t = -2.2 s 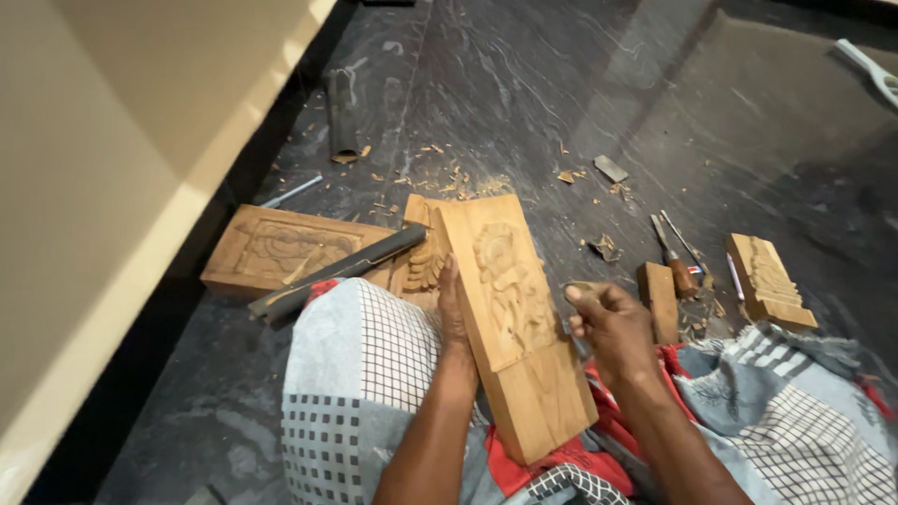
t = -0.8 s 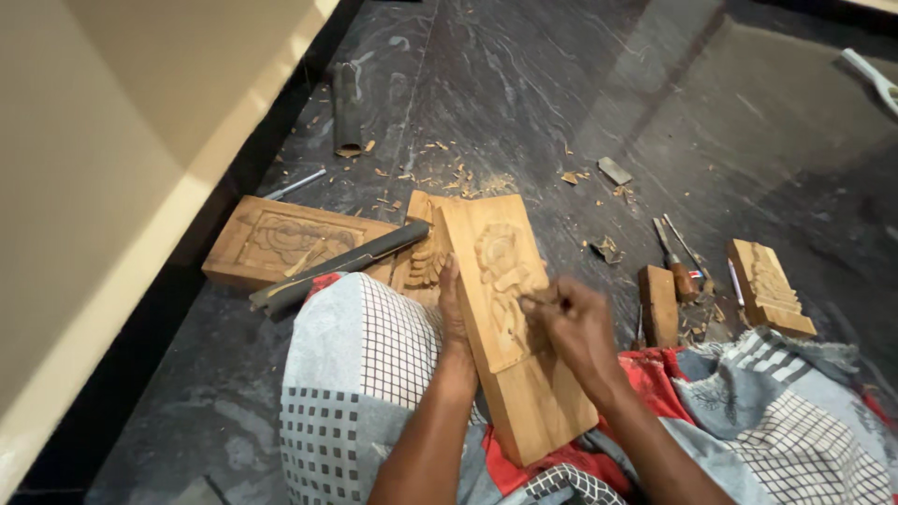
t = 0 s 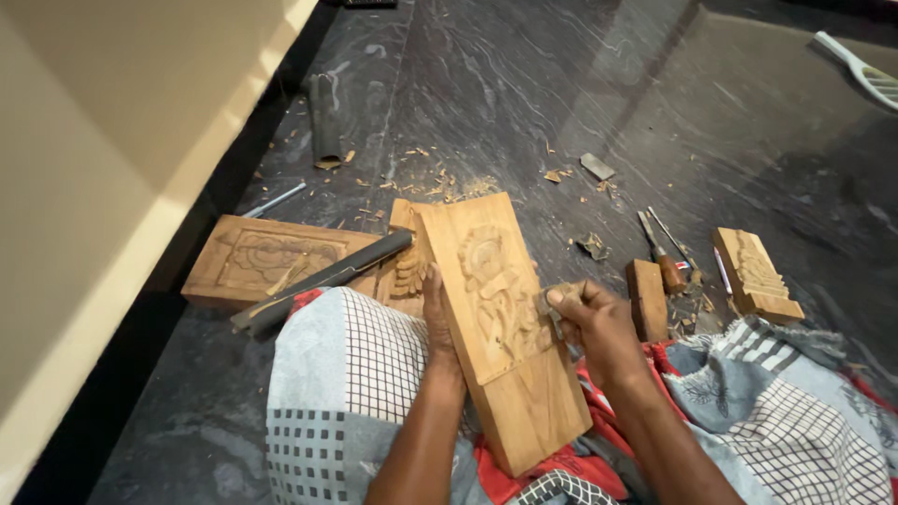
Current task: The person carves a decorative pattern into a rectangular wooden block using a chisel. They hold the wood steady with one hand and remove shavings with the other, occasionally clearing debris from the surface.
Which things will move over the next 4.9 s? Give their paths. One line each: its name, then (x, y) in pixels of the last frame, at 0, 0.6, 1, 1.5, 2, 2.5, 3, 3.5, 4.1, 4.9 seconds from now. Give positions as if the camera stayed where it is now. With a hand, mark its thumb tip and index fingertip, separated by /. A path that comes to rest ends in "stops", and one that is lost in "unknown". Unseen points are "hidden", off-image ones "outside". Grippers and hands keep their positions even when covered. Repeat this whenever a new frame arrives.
light wooden block with carved figure: (502, 330) (506, 331) (505, 332) (513, 333) (504, 333) (509, 333) (513, 332) (512, 335) (524, 335) (533, 289)
small folded piece of sandpaper: (557, 302) (526, 302) (522, 294) (533, 309) (523, 291) (522, 299) (534, 309) (538, 300) (606, 300) (596, 295)
left hand: (431, 267)/(498, 244) (433, 268)/(501, 244) (443, 268)/(493, 247) (445, 267)/(488, 247) (446, 266)/(492, 248) (443, 269)/(485, 247) (443, 266)/(483, 246) (439, 266)/(500, 245) (497, 290)/(508, 280) (522, 254)/(512, 259)
right hand: (553, 298)/(556, 305) (518, 302)/(530, 313) (524, 294)/(537, 306) (521, 305)/(532, 311) (533, 296)/(539, 307) (520, 297)/(536, 315) (524, 299)/(534, 315) (536, 292)/(543, 302) (592, 300)/(602, 307) (591, 295)/(599, 304)

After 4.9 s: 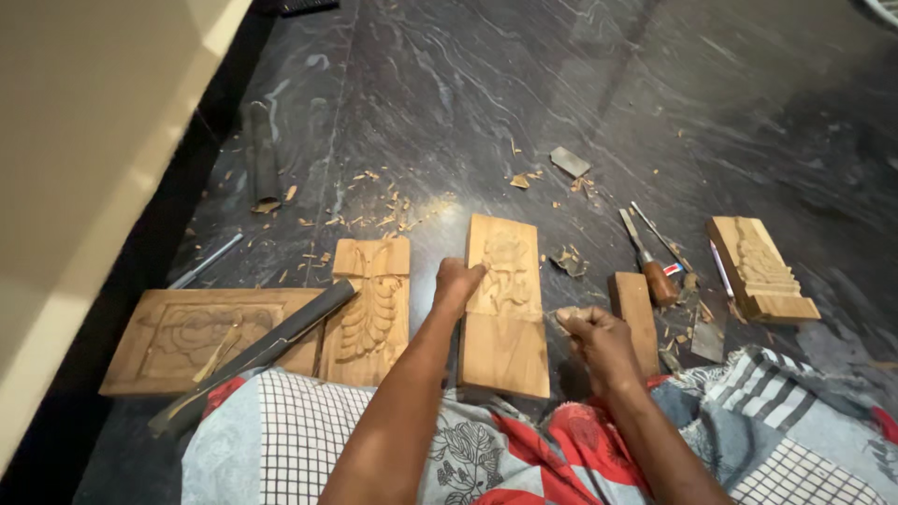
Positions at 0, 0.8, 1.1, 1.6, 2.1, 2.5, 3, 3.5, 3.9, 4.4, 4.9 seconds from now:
small folded piece of sandpaper: (568, 316) (517, 291) (517, 279) (507, 281) (530, 271) (531, 283) (507, 287) (496, 303) (500, 286) (496, 292) (502, 312)
left hand: (486, 268)/(478, 272) (554, 369)/(478, 307) (550, 375)/(479, 310) (536, 372)/(481, 315) (562, 380)/(481, 315) (554, 400)/(486, 313) (555, 398)/(485, 314) (546, 391)/(496, 309) (543, 396)/(489, 314) (527, 388)/(492, 318) (544, 385)/(500, 309)
right hand: (562, 316)/(572, 326) (513, 282)/(518, 292) (513, 272)/(520, 283) (508, 277)/(515, 287) (526, 262)/(528, 262) (524, 285)/(528, 283) (506, 287)/(507, 285) (503, 296)/(505, 297) (508, 291)/(515, 291) (501, 288)/(507, 294) (495, 297)/(506, 298)

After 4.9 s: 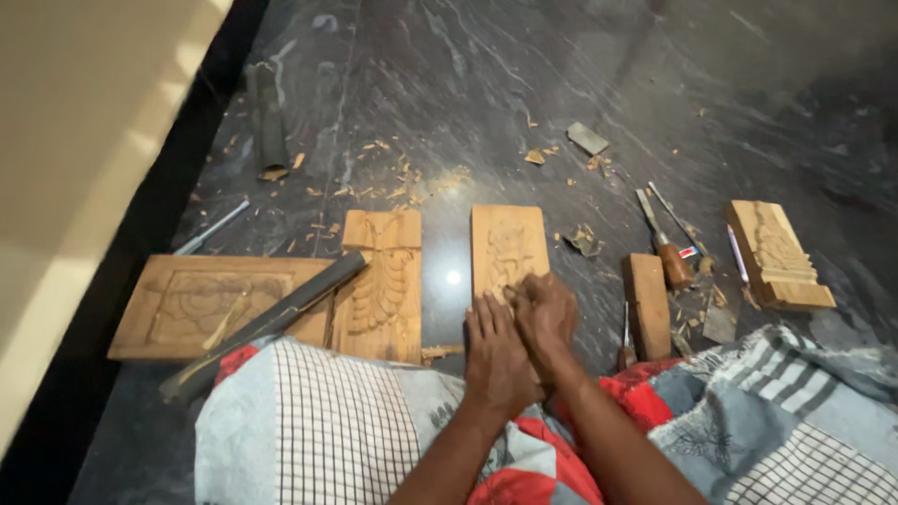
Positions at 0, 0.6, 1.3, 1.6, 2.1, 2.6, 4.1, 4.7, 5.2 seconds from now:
small folded piece of sandpaper: (512, 292) (506, 289) (511, 258) (558, 271) (517, 275) (513, 279) (529, 288) (514, 289) (524, 286)
left hand: (554, 365)/(512, 288) (537, 362)/(507, 294) (555, 383)/(498, 299) (554, 388)/(496, 298) (554, 386)/(503, 305) (556, 389)/(507, 298) (551, 389)/(495, 299) (556, 363)/(507, 290) (551, 345)/(537, 296)
right hand: (505, 276)/(517, 277) (506, 278)/(516, 287) (514, 262)/(522, 268) (556, 270)/(560, 276) (512, 276)/(515, 271) (520, 278)/(519, 279) (529, 288)/(533, 283) (512, 291)/(518, 290) (505, 284)/(517, 278)

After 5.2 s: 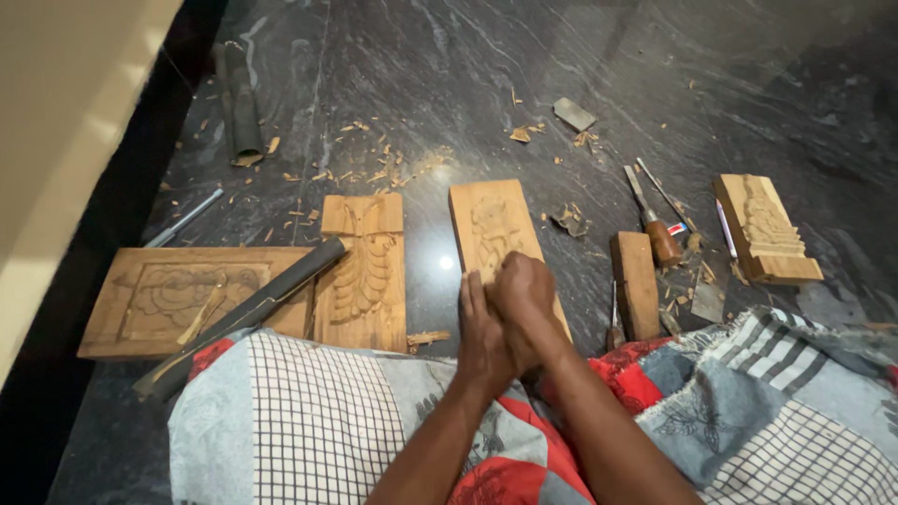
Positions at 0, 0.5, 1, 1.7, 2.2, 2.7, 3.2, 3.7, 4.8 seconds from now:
small folded piece of sandpaper: (516, 273) (526, 270) (535, 268) (507, 257) (510, 253) (506, 247) (507, 248) (511, 252) (510, 265)
left hand: (545, 333)/(530, 284) (538, 329)/(514, 283) (547, 350)/(490, 279) (546, 321)/(514, 268) (546, 328)/(522, 276) (548, 333)/(515, 275) (537, 323)/(515, 277) (551, 342)/(497, 280) (545, 342)/(495, 275)
right hand: (497, 272)/(509, 266) (505, 259)/(510, 258) (539, 258)/(542, 272) (505, 257)/(512, 256) (507, 258)/(514, 258) (502, 255)/(510, 255) (503, 258)/(509, 258) (509, 257)/(518, 257) (507, 264)/(513, 266)

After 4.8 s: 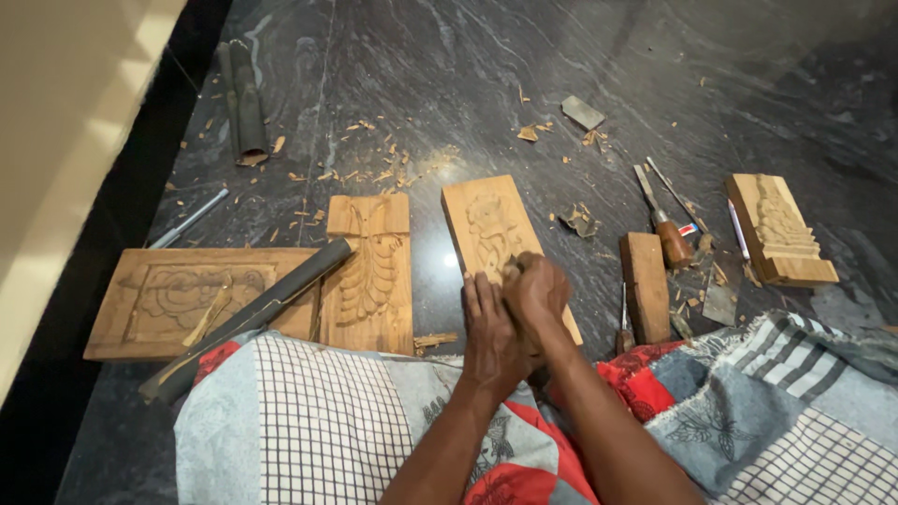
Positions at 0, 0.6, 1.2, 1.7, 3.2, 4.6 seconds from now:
light wooden block with carved figure: (507, 264) (502, 265) (503, 271) (504, 273) (490, 304) (489, 313)
small folded piece of sandpaper: (512, 268) (503, 262) (500, 275) (512, 265) hidden (502, 309)
left hand: (548, 346)/(497, 278) (547, 347)/(506, 279) (548, 340)/(519, 280) (541, 361)/(487, 289) (517, 399)/(474, 313) (515, 405)/(487, 324)
right hand: (509, 267)/(515, 269) (502, 264)/(509, 265) (496, 273)/(503, 269) (520, 268)/(513, 270) (501, 296)/(506, 299) (506, 317)/(506, 318)

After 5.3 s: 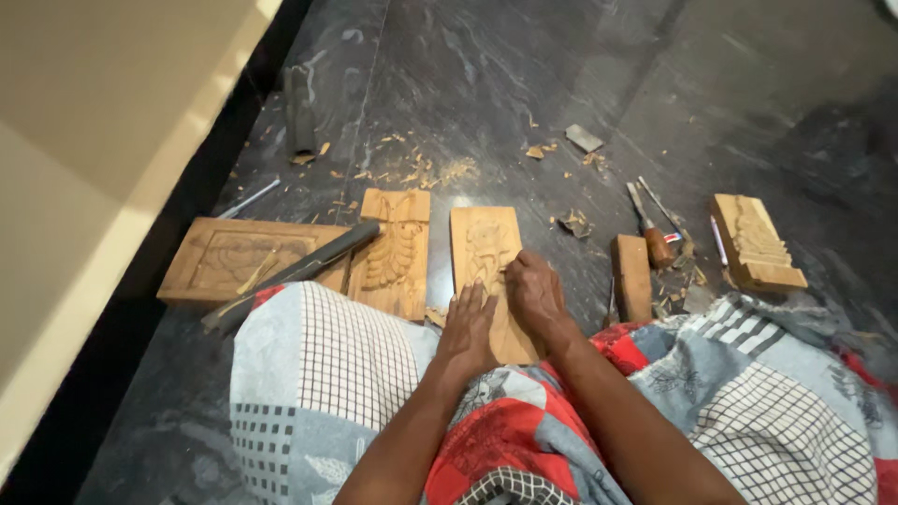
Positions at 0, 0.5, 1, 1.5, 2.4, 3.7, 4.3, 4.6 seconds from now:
small folded piece of sandpaper: (505, 271) (505, 277) (506, 269) (507, 261) (509, 275) (509, 270) (523, 248) (559, 257)
right hand: (512, 278)/(511, 279) (508, 282)/(510, 285) (506, 280)/(508, 281) (510, 280)/(511, 280) (510, 293)/(511, 294) (516, 285)/(517, 289) (525, 249)/(526, 249) (557, 255)/(558, 267)

